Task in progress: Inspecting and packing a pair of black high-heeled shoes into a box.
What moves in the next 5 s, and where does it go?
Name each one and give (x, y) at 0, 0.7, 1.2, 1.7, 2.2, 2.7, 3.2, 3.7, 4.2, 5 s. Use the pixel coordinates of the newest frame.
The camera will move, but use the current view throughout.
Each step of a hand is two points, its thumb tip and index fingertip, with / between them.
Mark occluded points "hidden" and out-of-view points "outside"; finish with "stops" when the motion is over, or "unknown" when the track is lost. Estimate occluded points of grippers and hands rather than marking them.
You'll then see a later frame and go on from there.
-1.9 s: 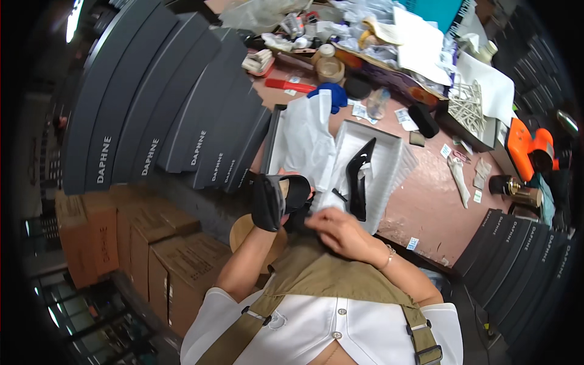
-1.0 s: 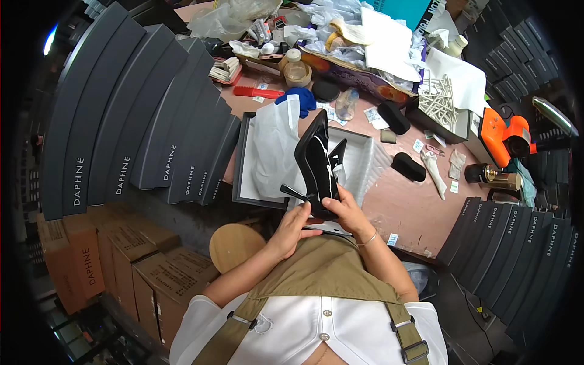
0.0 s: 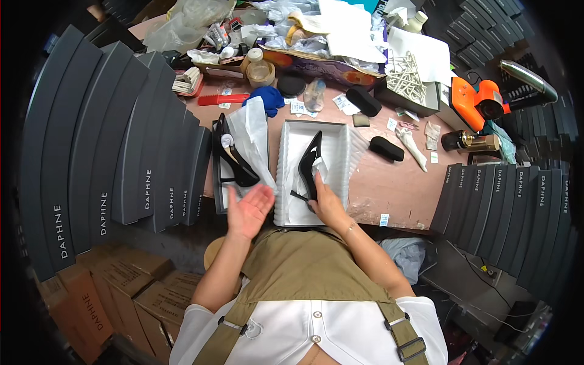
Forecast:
black patent high-heeled shoe: (308, 167) (305, 210) (291, 214) (284, 210) (295, 214) (282, 195) (293, 212) (296, 216) (292, 221) (281, 200)
white paper toe stuffing: (319, 166) (293, 183) (283, 187) (311, 161) (303, 144) stops
left hand: (233, 186)/(263, 186) (277, 183)/(302, 183) (259, 190)/(291, 188) (256, 192)/(284, 189) (266, 184)/(287, 184) (275, 166)/(283, 165) (277, 157)/(287, 157) (286, 162)/(296, 160) (283, 173)/(290, 174) (264, 196)/(282, 189)
right hand: (312, 199)/(319, 174) (298, 186)/(307, 181) (291, 197)/(294, 191) (317, 191)/(319, 180) (273, 194)/(275, 194) (278, 213)/(279, 204) (274, 201)/(283, 196) (294, 202)/(294, 194) (292, 215)/(296, 206) (307, 170)/(303, 164)

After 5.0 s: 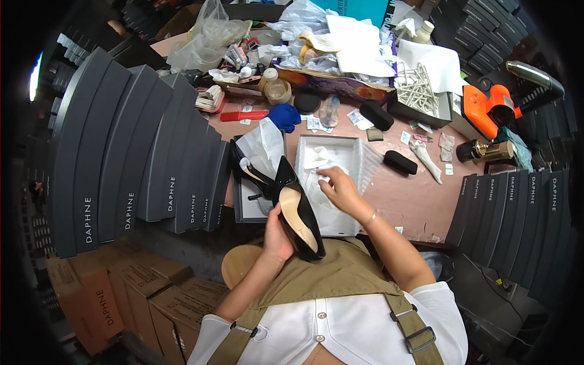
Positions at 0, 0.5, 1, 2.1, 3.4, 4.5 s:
black patent high-heeled shoe: (296, 210) (296, 208) (311, 201) (306, 212) (315, 214) (322, 204)
white paper toe stuffing: (317, 162) (332, 169) (309, 205) (295, 198) hidden (319, 186)
left hand: (279, 205)/(297, 200) (273, 199)/(295, 191) (288, 197)/(314, 191) (289, 199)/(305, 197) (304, 197)/(298, 191) (312, 191)/(306, 179)
right hand: (322, 183)/(318, 176) (327, 172)/(326, 170) (314, 222)/(314, 217) (309, 191)/(310, 189) (306, 185)/(295, 168) (318, 191)/(327, 155)

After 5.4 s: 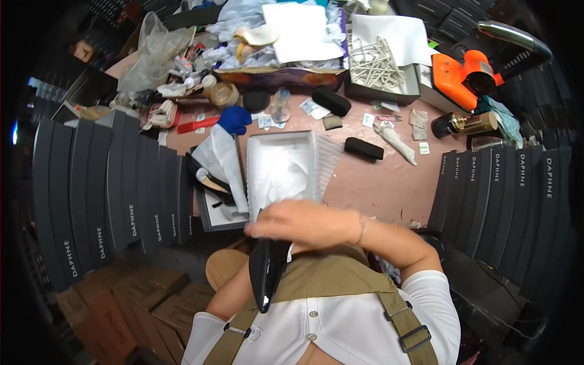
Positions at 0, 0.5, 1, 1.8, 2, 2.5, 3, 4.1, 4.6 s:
black patent high-heeled shoe: (267, 263) (260, 225) (249, 221) (250, 293) (283, 303) (269, 288) (233, 263) (237, 203) (240, 204)
black polishing sponge: (363, 149) (352, 158) (265, 223) (287, 298) (289, 294) (295, 287) (296, 256) (257, 215) (280, 247)
white paper toe stuffing: hidden hidden hidden (247, 285) (282, 285) (266, 279) (224, 263) hidden hidden
left hand: (286, 211)/(305, 211) (254, 215)/(274, 209) (239, 220)/(251, 209) (243, 273)/(256, 263) (254, 273)/(265, 262) (258, 268)/(271, 261) (244, 247)/(261, 244) (235, 197)/(249, 197) (234, 197)/(252, 198)
right hand: (285, 243)/(264, 219) (359, 163)/(360, 154) (271, 233)/(263, 223) (295, 296)/(285, 295) (292, 289)/(285, 286) (307, 284)/(301, 280) (299, 263)/(292, 250) (264, 239)/(254, 225) (289, 251)/(280, 240)

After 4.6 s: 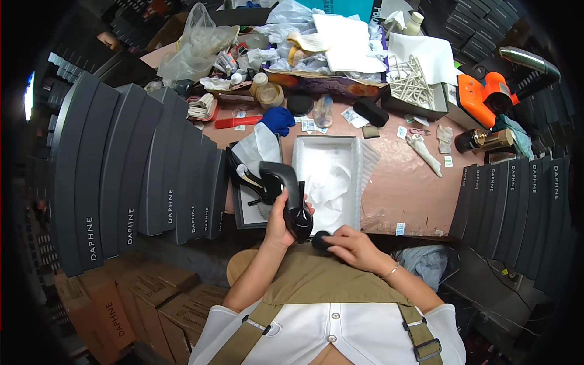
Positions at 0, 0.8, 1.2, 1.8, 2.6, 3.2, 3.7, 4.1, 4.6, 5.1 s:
black patent high-heeled shoe: (288, 198) (306, 192) (314, 192) (318, 196) (318, 215) (318, 209) (309, 192) (313, 181) (336, 193) (321, 191)
black polishing sponge: (324, 243) (356, 221) (339, 214) (380, 176) (371, 178) (364, 179) (375, 196) (371, 215) (365, 239) (403, 183)
white paper toe stuffing: hidden hidden (306, 169) hidden hidden hidden hidden (304, 154) hidden hidden
left hand: (283, 191)/(300, 194) (289, 184)/(315, 186) (311, 200)/(320, 191) (319, 209)/(328, 198) (320, 224)/(327, 213) (318, 221)/(328, 219) (307, 195)/(321, 191) (299, 177)/(314, 177) (287, 168)/(306, 171) (280, 172)/(289, 170)
right hand: (335, 247)/(327, 236) (355, 221)/(359, 204) (342, 223)/(346, 204) (383, 163)/(384, 158) (327, 211)/(332, 207) (365, 167)/(367, 161) (378, 186)/(378, 171) (337, 214)/(337, 202) (365, 211)/(351, 222) (404, 174)/(404, 169)

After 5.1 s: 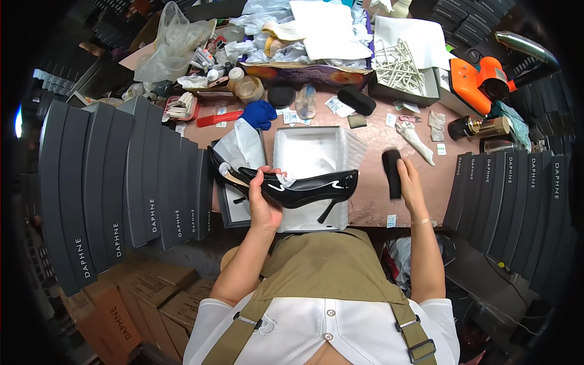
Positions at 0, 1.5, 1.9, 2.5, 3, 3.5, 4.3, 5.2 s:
black patent high-heeled shoe: (228, 174) (228, 174) (228, 174) (228, 174) (228, 174) (228, 174) hidden (239, 180)
black patent high-heeled shoe: (303, 189) (362, 248) (363, 266) (363, 260) (339, 234) (360, 185) (251, 155) (299, 189)
black polishing sponge: (392, 173) (377, 119) stops
white translucent shoe bag: (312, 168) (316, 231) (365, 267) (362, 265) (322, 214) (357, 195) (257, 158) (298, 190)
left hand: (259, 172)/(269, 168) (314, 195)/(315, 193) (332, 273)/(343, 269) (349, 282)/(362, 281) (292, 199)/(298, 192) (329, 249)/(345, 249) (250, 181)/(244, 169) (244, 184)/(221, 179)
right hand: (392, 166)/(392, 160) (397, 291)/(366, 273) (375, 283)/(367, 265) (378, 284)/(369, 272) (356, 270)/(347, 259) (365, 221)/(359, 201) (299, 230)/(296, 202) (289, 211)/(291, 186)

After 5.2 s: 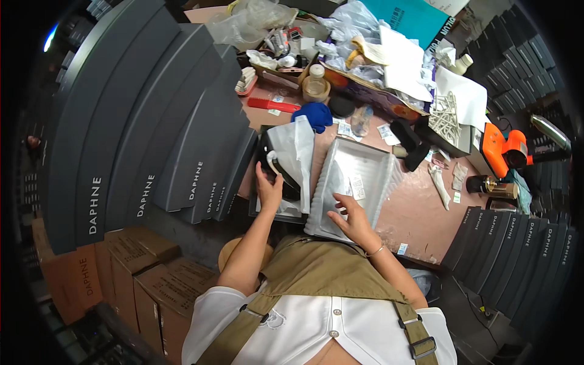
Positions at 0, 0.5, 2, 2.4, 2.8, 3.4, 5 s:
black patent high-heeled shoe: (276, 170) (343, 170) (408, 238) (419, 219) (420, 224) (407, 190) (407, 190)
white translucent shoe bag: (296, 153) (296, 153) (396, 186) (428, 218) (419, 235) (408, 190) (408, 190)
white ribbed foam sheet: (388, 184) (388, 184) (388, 184) (388, 184) (388, 184) (388, 184) (346, 180)
left hand: (280, 175)/(256, 162) (297, 150)/(285, 133) (387, 226)/(408, 211) (420, 271)/(437, 263) (388, 292)/(407, 291) (306, 220)/(304, 222) (346, 216)/(331, 210)
right hand: (327, 215)/(335, 192) (338, 219)/(345, 194) (434, 252)/(412, 237) (415, 248)/(414, 235) (408, 236)/(415, 223) (330, 214)/(338, 205) (364, 169)/(371, 146)

